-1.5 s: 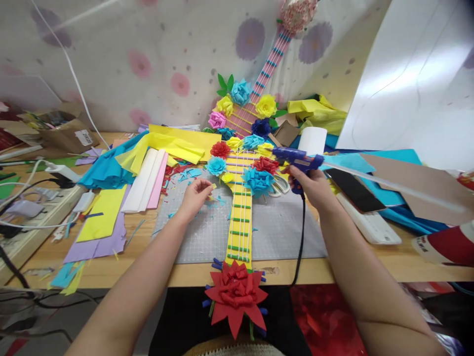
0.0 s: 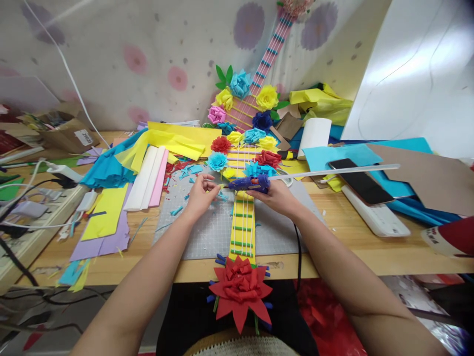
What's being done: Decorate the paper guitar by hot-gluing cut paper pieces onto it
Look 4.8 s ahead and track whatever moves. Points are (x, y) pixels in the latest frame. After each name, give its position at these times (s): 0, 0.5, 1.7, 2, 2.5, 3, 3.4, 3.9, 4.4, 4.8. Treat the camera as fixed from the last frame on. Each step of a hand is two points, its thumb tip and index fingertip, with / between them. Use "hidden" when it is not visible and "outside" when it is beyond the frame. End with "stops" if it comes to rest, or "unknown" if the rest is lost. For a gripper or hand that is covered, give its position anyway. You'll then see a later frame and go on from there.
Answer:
blue hot glue gun: (250, 184) (250, 183) (260, 182) (302, 165) (309, 171) stops
small yellow paper piece: (221, 186) (221, 185) (222, 183) (222, 182) (221, 181) (221, 181) (224, 178) (227, 176) (230, 173) (230, 173)
left hand: (222, 186)/(212, 180) (224, 187)/(213, 180) (223, 183)/(213, 178) (223, 183)/(213, 178) (222, 182)/(212, 177) (220, 183)/(212, 171) (226, 183)/(231, 158) (227, 180)/(232, 150) (226, 180)/(230, 148) (229, 176)/(229, 147)
right hand: (247, 192)/(247, 189) (247, 190)/(247, 187) (255, 190)/(258, 191) (288, 171)/(289, 176) (298, 176)/(307, 178) (300, 189)/(316, 199) (247, 177)/(246, 169) (235, 178)/(231, 170) (237, 178)/(232, 170) (241, 172)/(237, 167)

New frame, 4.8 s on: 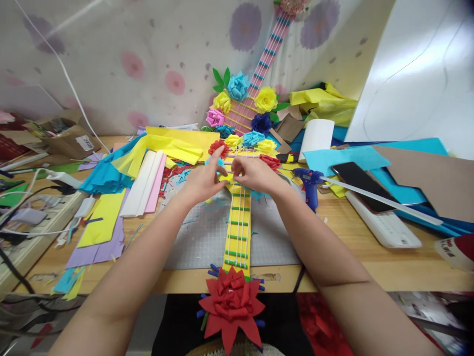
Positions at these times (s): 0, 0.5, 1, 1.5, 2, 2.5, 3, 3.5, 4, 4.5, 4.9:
left hand: (224, 183)/(225, 152) (232, 180)/(235, 175) (228, 179)/(228, 180) (227, 181)/(228, 182) (226, 180)/(228, 182) (227, 181)/(227, 182) (225, 179)/(226, 180) (194, 168)/(196, 166) (197, 188)/(196, 189) (207, 199)/(207, 198) (206, 192)/(205, 192)
right hand: (237, 178)/(233, 173) (246, 160)/(244, 155) (238, 169)/(234, 166) (236, 171)/(233, 169) (232, 174)/(231, 171) (235, 175)/(230, 170) (235, 176)/(227, 173) (239, 174)/(232, 167) (246, 164)/(247, 169) (273, 189)/(281, 198) (301, 195)/(319, 202)

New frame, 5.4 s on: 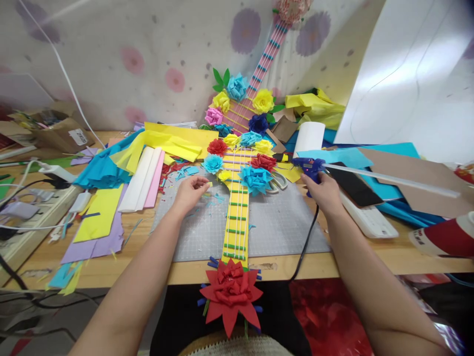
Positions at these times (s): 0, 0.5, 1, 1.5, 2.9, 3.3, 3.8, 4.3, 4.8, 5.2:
blue hot glue gun: (310, 166) (250, 170) (242, 181) (240, 182) (240, 181) (241, 183) (315, 161) (302, 176) stops
right hand: (301, 175)/(304, 179) (247, 179)/(251, 178) (239, 191)/(243, 187) (238, 191)/(241, 186) (239, 190)/(241, 186) (240, 192)/(241, 188) (303, 168)/(305, 174) (292, 182)/(299, 181) (277, 198)/(293, 205) (236, 178)/(240, 176)

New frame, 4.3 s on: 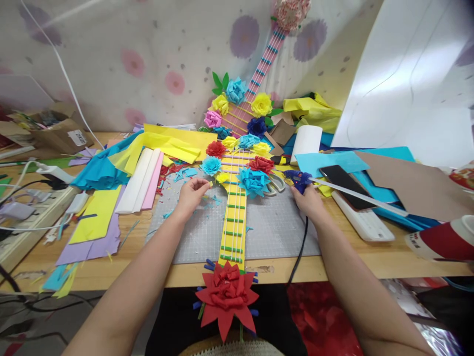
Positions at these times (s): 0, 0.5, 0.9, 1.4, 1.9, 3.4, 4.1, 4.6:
small yellow paper piece: (210, 184) (212, 181) (213, 187) (211, 181) (212, 179) (221, 175) (220, 176) hidden
left hand: (213, 184)/(208, 185) (212, 183)/(208, 182) (214, 185)/(203, 187) (209, 181)/(200, 180) (210, 179)/(201, 173) (218, 165)/(214, 165) (213, 169)/(208, 166) (182, 180)/(182, 178)
right hand: (289, 185)/(297, 184) (275, 200)/(291, 207) (234, 180)/(238, 178) (214, 182)/(219, 168) (226, 177)/(221, 169) (227, 177)/(223, 170) (226, 177)/(222, 170) (235, 171)/(230, 165)

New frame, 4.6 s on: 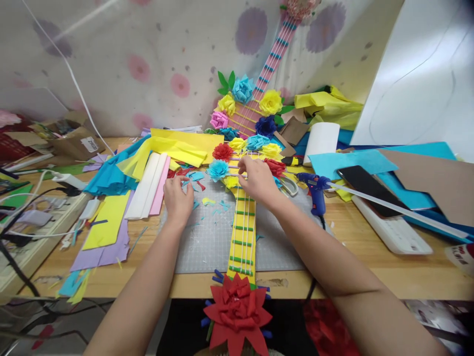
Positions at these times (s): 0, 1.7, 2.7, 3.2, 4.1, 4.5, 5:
blue hot glue gun: (315, 184) (315, 184) (332, 171) (258, 186) (246, 195) stops
small yellow paper piece: (206, 202) (206, 202) (204, 189) (212, 193) (219, 193) stops
left hand: (188, 185)/(188, 183) (204, 198)/(203, 198) (203, 190)/(202, 189) (213, 190)/(209, 192) (219, 191)/(216, 195) stops
right hand: (243, 176)/(238, 169) (312, 199)/(328, 201) (321, 180)/(321, 183) (254, 196)/(258, 195) (243, 203)/(244, 198) (243, 203)/(243, 198) (245, 201)/(245, 194)

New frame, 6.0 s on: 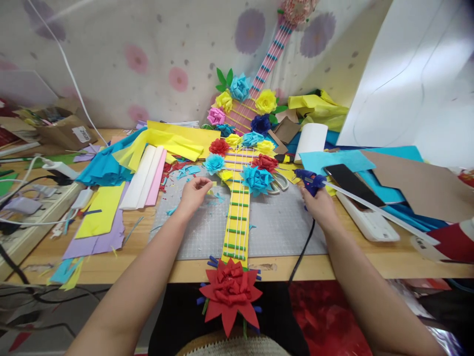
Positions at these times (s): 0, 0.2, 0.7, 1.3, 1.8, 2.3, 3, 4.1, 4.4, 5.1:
blue hot glue gun: (311, 180) (304, 180) (304, 181) (304, 181) (304, 181) (304, 181) (304, 181) (304, 181) (305, 181) (313, 166)
small yellow paper piece: (214, 184) (214, 184) (213, 182) (218, 180) (220, 179) (219, 177) (222, 178) hidden hidden hidden
left hand: (214, 183)/(211, 185) (214, 183)/(209, 184) (213, 180)/(206, 178) (217, 179)/(211, 177) (220, 178)/(213, 175) (216, 179)/(214, 174) (223, 182)/(215, 172) (221, 193)/(219, 191) (221, 194)/(217, 193) (222, 199)/(220, 194)
right hand: (301, 186)/(305, 187) (295, 188)/(301, 187) (281, 207)/(297, 209) (250, 177)/(254, 178) (254, 176)/(258, 178) (257, 175)/(260, 176) (257, 175)/(260, 176) (293, 202)/(310, 211) (297, 195)/(311, 197) (299, 172)/(301, 176)

